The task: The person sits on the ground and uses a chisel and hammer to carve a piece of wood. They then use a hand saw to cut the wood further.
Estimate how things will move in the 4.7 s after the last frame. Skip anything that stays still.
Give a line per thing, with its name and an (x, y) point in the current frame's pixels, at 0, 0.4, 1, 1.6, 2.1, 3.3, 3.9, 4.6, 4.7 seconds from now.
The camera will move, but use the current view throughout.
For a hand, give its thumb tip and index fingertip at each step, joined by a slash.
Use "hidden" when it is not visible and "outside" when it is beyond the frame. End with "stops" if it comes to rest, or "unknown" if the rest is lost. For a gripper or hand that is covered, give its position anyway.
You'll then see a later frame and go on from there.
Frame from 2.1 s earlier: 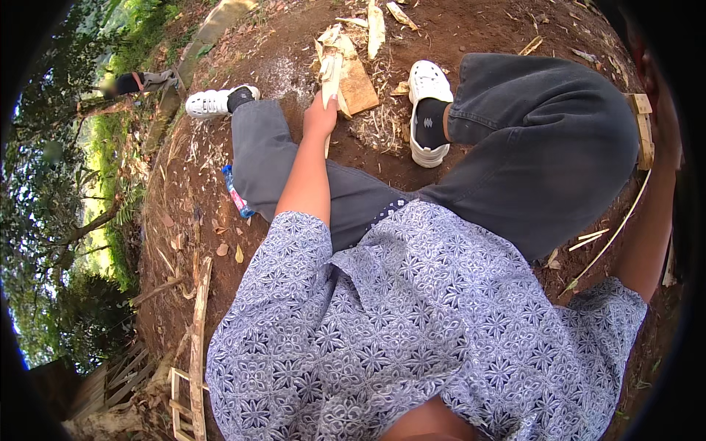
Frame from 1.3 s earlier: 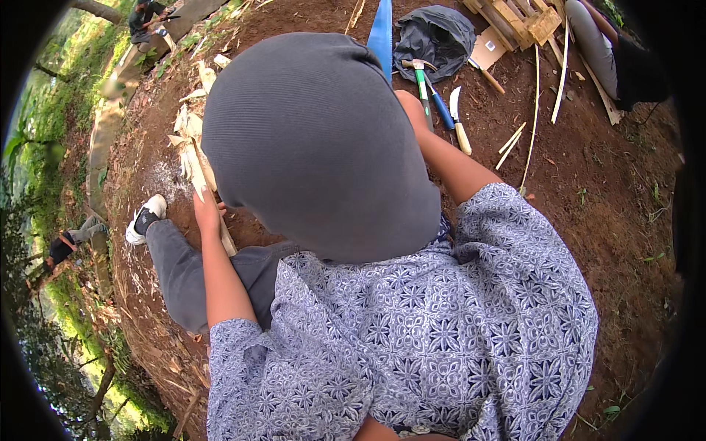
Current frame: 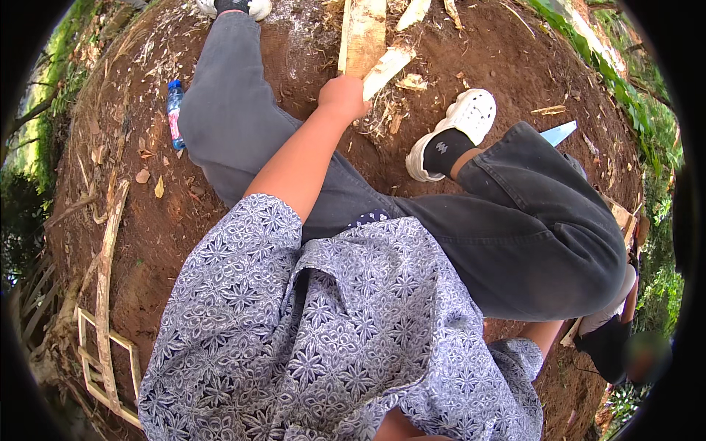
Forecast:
blue-handled chisel: hidden (622, 108) (408, 39) (418, 41) (405, 42) (377, 35) (370, 26) (328, 21) (327, 18)
long narrow wooden slat: (372, 84) (373, 75) (347, 92) stops
left hand: (369, 107)/(352, 97) (364, 102)/(351, 95) (398, 55)/(400, 32) (409, 54)/(426, 42) (412, 55)/(413, 40) (383, 46)/(387, 35) (374, 41)/(372, 37) (334, 22)/(335, 10) (334, 19)/(333, 7)
right hand: (604, 244)/(598, 245) (660, 132)/(653, 122) (416, 24)/(438, 29) (421, 28)/(438, 28) (421, 34)/(417, 23) (385, 27)/(382, 21) (455, 6)/outside (503, 233)/(509, 241) (506, 222)/(510, 229)

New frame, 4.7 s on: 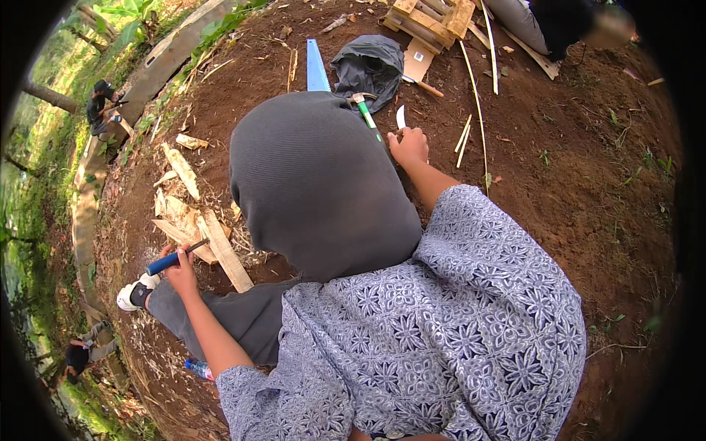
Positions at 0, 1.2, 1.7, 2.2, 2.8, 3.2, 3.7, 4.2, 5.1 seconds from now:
blue-handled chisel: (174, 257) (180, 234) (184, 228) (187, 228) (202, 221) (168, 240) (174, 236) stops
green-handled claw hammer: (368, 118) (276, 19) (101, 136) (117, 196) (187, 195) (179, 174) (183, 182) (177, 191) (178, 197)
left hand: (178, 249)/(170, 245) (188, 229)/(195, 232) (192, 226)/(194, 228) (195, 226)/(193, 224) (208, 224)/(204, 219) (171, 235)/(170, 236) (178, 232)/(176, 231) (177, 234)/(172, 232) (176, 233)/(178, 235)
right hand: (392, 139)/(403, 134) (292, 16)/(294, 16) (113, 160)/(109, 146) (144, 222)/(131, 203) (206, 191)/(194, 175) (198, 174)/(190, 158) (202, 180)/(193, 164) (196, 190)/(184, 173) (196, 196)/(187, 178)

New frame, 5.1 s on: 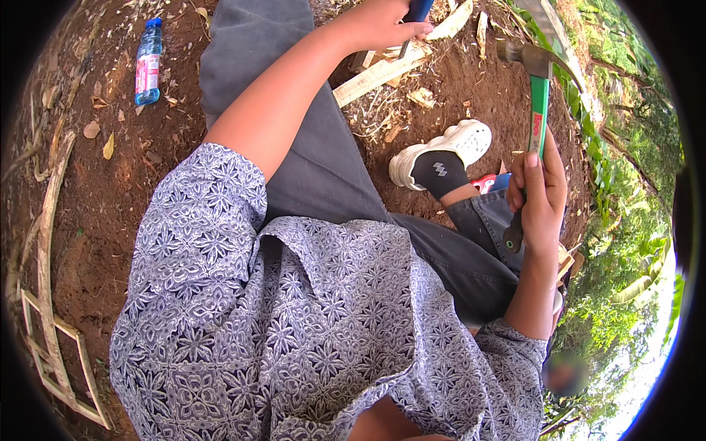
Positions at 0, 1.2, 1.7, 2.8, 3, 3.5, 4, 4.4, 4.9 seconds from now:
blue-handled chisel: (416, 15) (424, 23) (436, 41) (462, 59) (475, 54) outside (507, 194) (527, 198) (523, 209)
green-handled claw hammer: (537, 126) (526, 66) (531, 100) (562, 168) (576, 205) (561, 201) (562, 199) (570, 209) (564, 208)
wide wooden board: (371, 56) (371, 56) (371, 56) (371, 56) (371, 56) (371, 56) (371, 56) (413, 21) (405, 30)
left hand: (429, 29)/(412, 21) (436, 42)/(426, 33) (443, 57)/(432, 44) (456, 75)/(451, 58) (466, 68)/(457, 51) outside (493, 198)/(513, 153) (397, 79)/(396, 56) (382, 107)/(393, 65)
right hand: (530, 153)/(534, 120) (539, 82)/(546, 47) (537, 129)/(558, 91) (546, 189)/(564, 155) (565, 222)/(580, 192) (550, 217)/(553, 188) (525, 204)/(539, 195) (537, 214)/(549, 201) (528, 221)/(542, 204)

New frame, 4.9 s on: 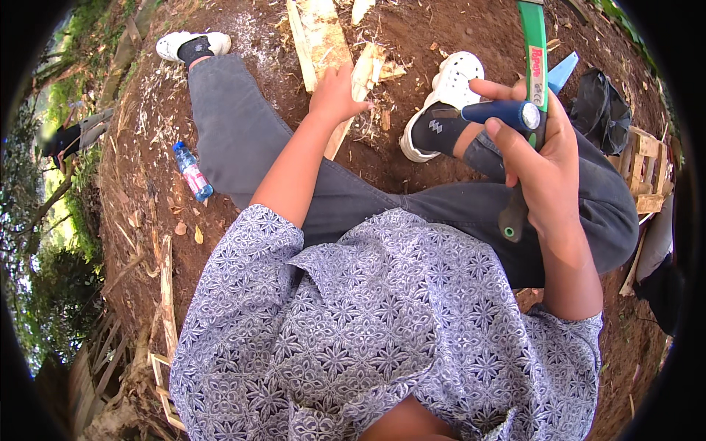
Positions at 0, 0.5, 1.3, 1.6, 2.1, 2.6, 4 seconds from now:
blue-handled chisel: (481, 112) (456, 111) (336, 27) (341, 29) (363, 16) (358, 14) (355, 7)
green-handled claw hammer: (536, 68) (512, 60) outside (419, 11) (497, 1) (451, 28) outside
wide wooden board: (320, 37) (319, 44) hidden hidden (297, 21) stops
left hand: (365, 104)/(348, 66) (357, 101)/(336, 73) (338, 28)/(329, 12) (346, 23)/(335, 8) (366, 24)/(362, 8) (367, 20)/(360, 7) (363, 12)/outside
right hand: (496, 121)/(508, 87) (478, 107)/(482, 72) (409, 6)/outside (418, 39)/(416, 28) (485, 37)/(459, 3) (452, 55)/(441, 23) outside

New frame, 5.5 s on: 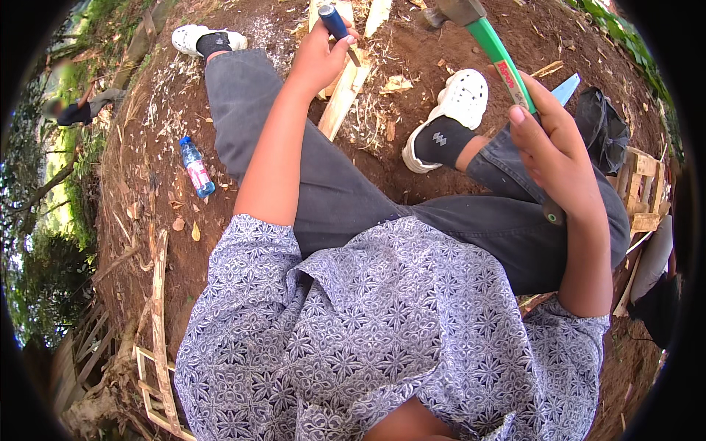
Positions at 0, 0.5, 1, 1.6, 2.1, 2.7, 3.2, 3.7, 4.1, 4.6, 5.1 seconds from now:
blue-handled chisel: (341, 34) (349, 35) (351, 32) (346, 51) (310, 45) (331, 46) (343, 41) (316, 41) (305, 45) (357, 39) (365, 48)
green-handled claw hammer: (511, 79) (508, 52) outside (512, 26) (503, 53) (484, 64) (369, 23) outside (436, 60) (443, 63) (471, 66)
left hand: (350, 38)/(346, 25) (359, 39)/(355, 28) (361, 38)/(355, 29) (350, 43)/(345, 38) (314, 38)/(301, 37) (340, 42)/(323, 37) (356, 44)/(340, 36) (325, 40)/(313, 36) (306, 39)/(299, 40) (371, 50)/(365, 28) (373, 55)/(374, 44)
right hand: (514, 110)/(497, 73) (511, 78)/(502, 39) outside (509, 48)/(495, 16) (498, 75)/(489, 43) (479, 84)/(471, 53) (370, 39)/(359, 9) (361, 5)/outside (437, 87)/(432, 61) (443, 87)/(436, 60) (467, 93)/(457, 59)

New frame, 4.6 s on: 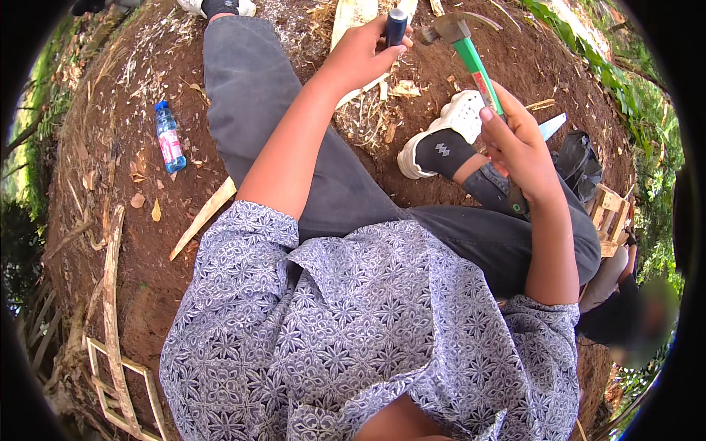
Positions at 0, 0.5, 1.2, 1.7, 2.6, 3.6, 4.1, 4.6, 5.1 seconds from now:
blue-handled chisel: (394, 37) (396, 48) (410, 46) (397, 42) (411, 32) (404, 31) (403, 26) (369, 38) (391, 35)
green-handled claw hammer: (484, 88) (512, 100) (523, 76) (530, 68) (543, 70) (493, 66) (504, 110) (502, 120) (506, 130)
left hand: (405, 51)/(404, 29) (402, 56)/(406, 46) (414, 58)/(419, 49) (406, 54)/(407, 43) (416, 49)/(416, 38) (408, 41)/(403, 30) (403, 39)/(396, 26) (382, 47)/(379, 37) (406, 49)/(398, 39)
right hand: (483, 110)/(474, 82) (506, 123)/(497, 89) (502, 105)/(512, 64) (520, 91)/(528, 55) (485, 81)/(482, 64) (492, 71)/(486, 59) (514, 55)/(504, 39) (505, 59)/(497, 51) (502, 64)/(496, 56)

